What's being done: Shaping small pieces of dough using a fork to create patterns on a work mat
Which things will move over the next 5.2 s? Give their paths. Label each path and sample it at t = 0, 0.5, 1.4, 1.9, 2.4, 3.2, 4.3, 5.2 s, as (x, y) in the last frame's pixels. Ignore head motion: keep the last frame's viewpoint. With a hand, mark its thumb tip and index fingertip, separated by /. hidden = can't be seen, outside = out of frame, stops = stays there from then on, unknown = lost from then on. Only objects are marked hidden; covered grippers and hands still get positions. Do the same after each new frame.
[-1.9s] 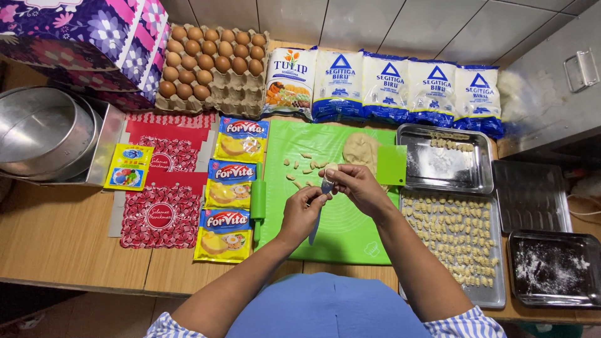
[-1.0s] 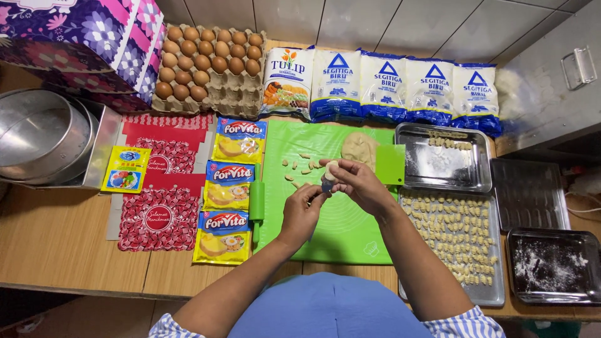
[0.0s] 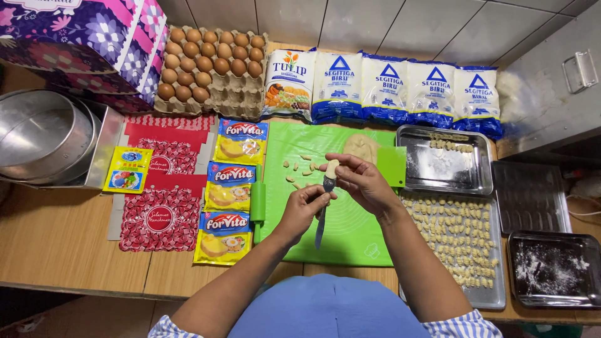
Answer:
right hand: (337, 168)/(326, 154) (336, 164)/(330, 147) (335, 164)/(334, 145) (325, 171)/(328, 148) (326, 176)/(332, 146) (330, 159)/(329, 142) (331, 172)/(335, 144) (332, 168)/(329, 143)

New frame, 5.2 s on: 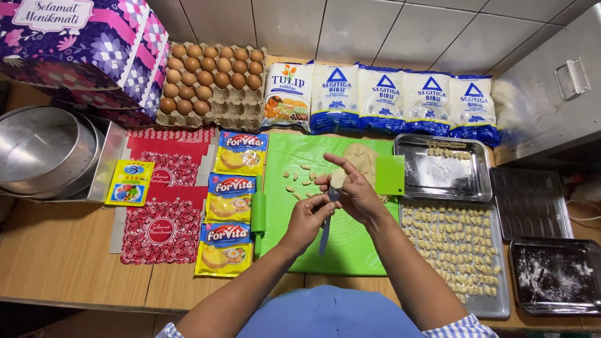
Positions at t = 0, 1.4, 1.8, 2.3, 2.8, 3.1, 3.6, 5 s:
right hand: (331, 179)/(327, 155) (327, 171)/(327, 151) (324, 185)/(327, 155) (330, 176)/(332, 149) (333, 173)/(335, 151) (324, 192)/(330, 152) (328, 181)/(330, 153) (340, 182)/(341, 154)

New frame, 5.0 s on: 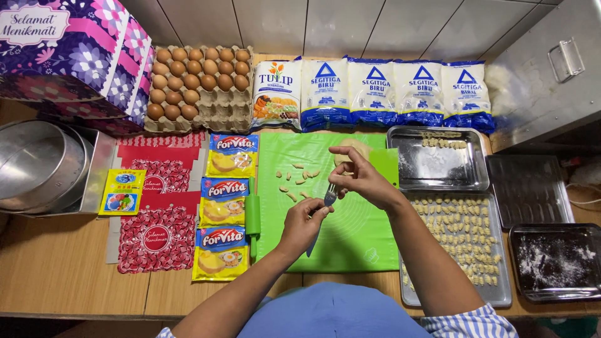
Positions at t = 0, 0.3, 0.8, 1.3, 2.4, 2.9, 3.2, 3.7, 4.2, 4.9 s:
metal fork: (325, 208) (328, 207) (336, 202) (344, 199) (350, 202) (358, 196) (380, 183) (396, 173) (391, 170) (390, 168)
small piece of dough: (336, 177) (341, 177) (350, 173) (360, 174) (377, 167) (393, 170) (422, 161) (430, 150) (419, 142) (420, 142)
left hand: (328, 206)/(329, 210) (331, 205)/(331, 210) (339, 202)/(339, 205) (344, 202)/(346, 204) (350, 206)/(351, 205) (361, 196)/(363, 198) (385, 182)/(387, 185) (404, 169)/(402, 172) (398, 167)/(396, 170) (396, 165)/(395, 168)
right hand: (331, 179)/(331, 150) (341, 163)/(335, 151) (348, 184)/(347, 148) (357, 181)/(354, 149) (372, 173)/(367, 162) (387, 177)/(386, 169) (419, 169)/(417, 153) (424, 154)/(432, 145) (417, 149)/(419, 142) (418, 152)/(425, 141)

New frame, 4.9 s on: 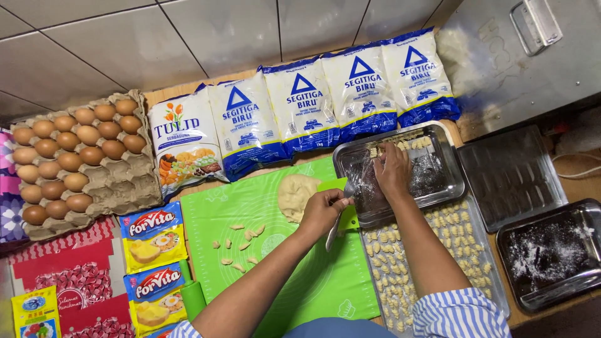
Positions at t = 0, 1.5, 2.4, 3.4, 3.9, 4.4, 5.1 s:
metal fork: (342, 207) (231, 260) (232, 312) (238, 323) (242, 320) (236, 316) (236, 312)
small piece of dough: (375, 151) (367, 165) stops
small piece of dough: hidden (279, 223) (228, 293) (238, 297) (242, 296) (234, 293) (229, 291)
left hand: (349, 201)/(348, 206) (232, 267)/(240, 265) (230, 320)/(240, 319) (236, 329)/(247, 327) (239, 326)/(250, 324) (234, 324)/(246, 319) (235, 318)/(245, 312)
right hand: (376, 162)/(380, 149) (270, 227)/(270, 220) (233, 291)/(229, 277) (238, 296)/(236, 285) (233, 297)/(235, 283) (227, 303)/(227, 270) (225, 306)/(225, 267)

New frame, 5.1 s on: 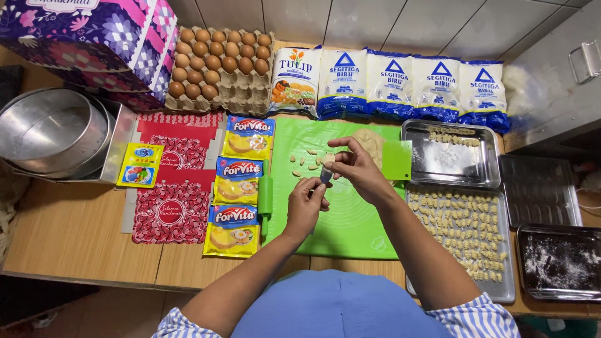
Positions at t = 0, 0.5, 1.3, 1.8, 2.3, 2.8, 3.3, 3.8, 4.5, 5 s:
metal fork: (324, 181) (325, 182) (326, 184) (326, 187) (330, 188) (328, 186) (326, 188) (326, 187) (324, 193) (325, 196)
small piece of dough: (329, 160) (330, 161) (334, 160) (333, 165) (337, 167) (334, 166) (331, 163) (331, 160) (330, 167) (331, 172)
right hand: (325, 167)/(330, 144) (326, 171)/(328, 144) (328, 166)/(333, 144) (337, 167)/(337, 143) (333, 161)/(334, 145) (341, 161)/(341, 142) (328, 163)/(331, 142) (332, 164)/(337, 141) (331, 168)/(337, 144) (336, 164)/(338, 147)

